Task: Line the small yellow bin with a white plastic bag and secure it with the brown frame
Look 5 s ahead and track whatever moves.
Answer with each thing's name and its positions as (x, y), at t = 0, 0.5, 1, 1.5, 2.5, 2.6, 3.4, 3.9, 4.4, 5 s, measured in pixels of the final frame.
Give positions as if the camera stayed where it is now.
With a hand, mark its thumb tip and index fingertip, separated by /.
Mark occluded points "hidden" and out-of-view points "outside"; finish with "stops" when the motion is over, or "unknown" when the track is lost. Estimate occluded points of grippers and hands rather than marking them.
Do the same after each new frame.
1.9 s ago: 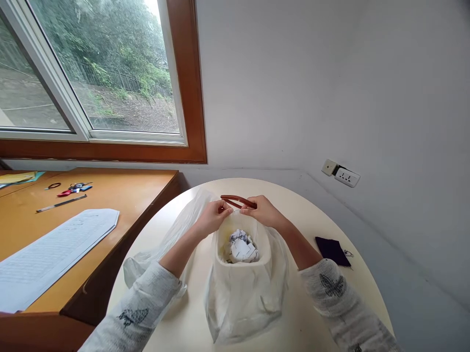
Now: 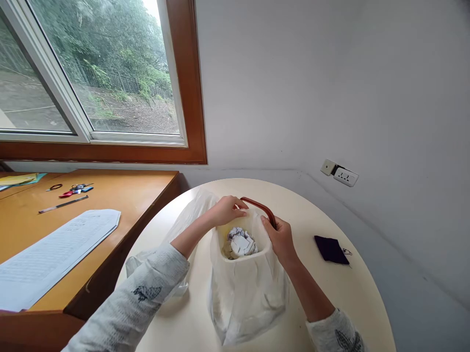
brown rectangular frame: (260, 208) (263, 212) (259, 207) (277, 206) (256, 213) (250, 217) (240, 232) (242, 231) (246, 230) (246, 229)
left hand: (248, 211)/(247, 212) (239, 207)/(238, 211) (244, 210)/(245, 205) (252, 244)/(253, 234) (226, 265)/(219, 230) (220, 260)/(214, 229) (224, 246)/(227, 232) (227, 233)/(227, 220) (228, 219)/(230, 206) (221, 214)/(230, 214)
right hand: (264, 219)/(266, 229) (267, 223)/(275, 235) (258, 220)/(270, 223) (279, 211)/(280, 221) (250, 242)/(240, 234) (247, 250)/(236, 243) (256, 233)/(250, 215) (258, 220)/(254, 206) (256, 211)/(247, 201) (259, 206)/(248, 202)

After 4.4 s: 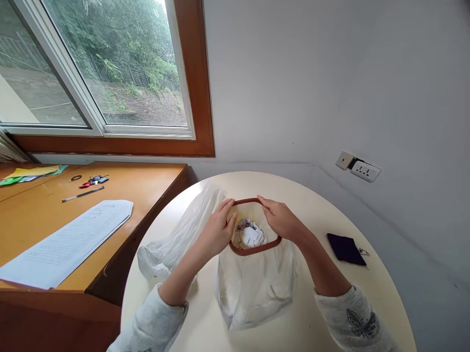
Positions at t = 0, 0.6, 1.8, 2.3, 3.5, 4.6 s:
brown rectangular frame: (254, 226) (254, 224) (240, 186) (244, 178) (253, 225) (252, 228)
left hand: (236, 213)/(238, 200) (228, 208)/(238, 208) (219, 189)/(219, 176) (236, 200)/(222, 178) (233, 235)/(231, 210) (232, 239)/(228, 217)
right hand: (265, 206)/(256, 195) (269, 201)/(257, 196) (268, 189)/(274, 171) (264, 192)/(265, 177) (264, 204)/(255, 198) (265, 207)/(258, 204)

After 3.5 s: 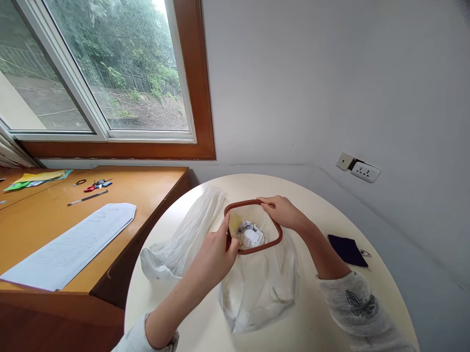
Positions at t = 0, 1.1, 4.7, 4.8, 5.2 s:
brown rectangular frame: (253, 226) (253, 230) (236, 182) stops
small yellow bin: (254, 244) (253, 246) (241, 202) stops
white plastic bag: (258, 279) (258, 279) (234, 211) stops
right hand: (264, 205)/(255, 199) (265, 208)/(259, 206) (245, 221)/(249, 207) (245, 221)/(249, 207) (247, 219)/(253, 211)

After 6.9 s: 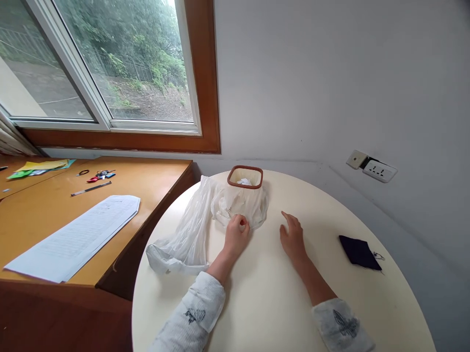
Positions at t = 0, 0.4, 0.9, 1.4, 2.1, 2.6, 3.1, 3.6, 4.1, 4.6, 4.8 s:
purple cloth with safety pin: (360, 252) (361, 255) (356, 275) (285, 278) (250, 265) (225, 251) stops
left hand: (245, 224)/(248, 225) (244, 244)/(243, 248) (230, 261)/(225, 272) (220, 256)/(215, 268) (209, 250)/(202, 264) (208, 250)/(202, 264) (217, 267)/(211, 281) outside/(252, 305) unknown
right hand: (286, 226)/(283, 213) (339, 254)/(341, 243) (330, 280)/(334, 263) (260, 291)/(262, 268) (245, 289)/(248, 259) (218, 268)/(223, 244) (232, 271)/(234, 246) (293, 334)/(284, 291) (299, 345)/(287, 300) unknown

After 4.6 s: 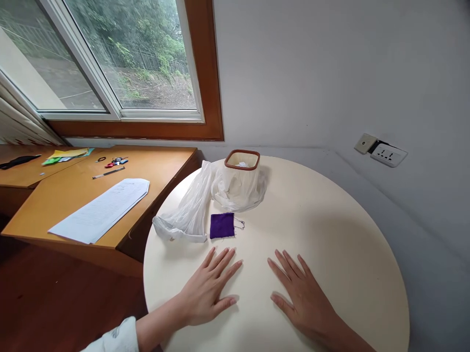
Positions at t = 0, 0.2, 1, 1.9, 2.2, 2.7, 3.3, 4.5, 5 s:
brown rectangular frame: (242, 160) (242, 160) (242, 160) (242, 160) (242, 160) (242, 160) (240, 160) (257, 179) (259, 182)
small yellow bin: (242, 177) (242, 177) (242, 177) (242, 177) (242, 177) (242, 177) (239, 177) (257, 198) (261, 203)
white plastic bag: (239, 189) (239, 189) (239, 189) (239, 189) (239, 189) (239, 189) (239, 189) (253, 211) (255, 218)

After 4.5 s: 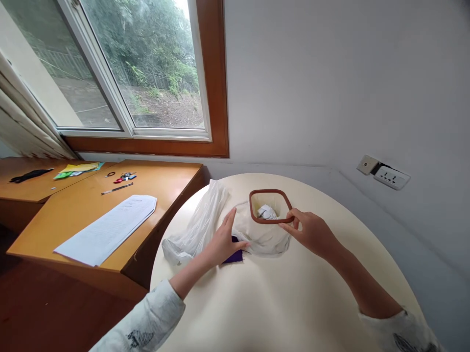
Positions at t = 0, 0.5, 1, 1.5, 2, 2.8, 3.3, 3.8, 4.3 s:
brown rectangular frame: (271, 206) (277, 215) (281, 218) (294, 223) (312, 191) (329, 240) (362, 297) stops
small yellow bin: (268, 222) (273, 228) (272, 229) (274, 230) (273, 230) (275, 238) stops
white plastic bag: (263, 234) (266, 242) (265, 244) (265, 244) (266, 243) (265, 240) (265, 238) (271, 226) (278, 216)
left hand: (249, 242)/(238, 209) (263, 244)/(246, 202) (266, 244)/(247, 197) (270, 243)/(245, 199) (266, 247)/(248, 199) (235, 236)/(238, 217) (240, 227)/(235, 221) (236, 221)/(235, 222) (229, 208)/(226, 208)
right hand: (284, 224)/(291, 224) (287, 236)/(285, 228) (280, 234)/(279, 239) (282, 234)/(280, 238) (301, 207)/(297, 211) (311, 230)/(308, 232) (292, 241)/(291, 240) (320, 214)/(304, 207) (347, 206)/(335, 196)

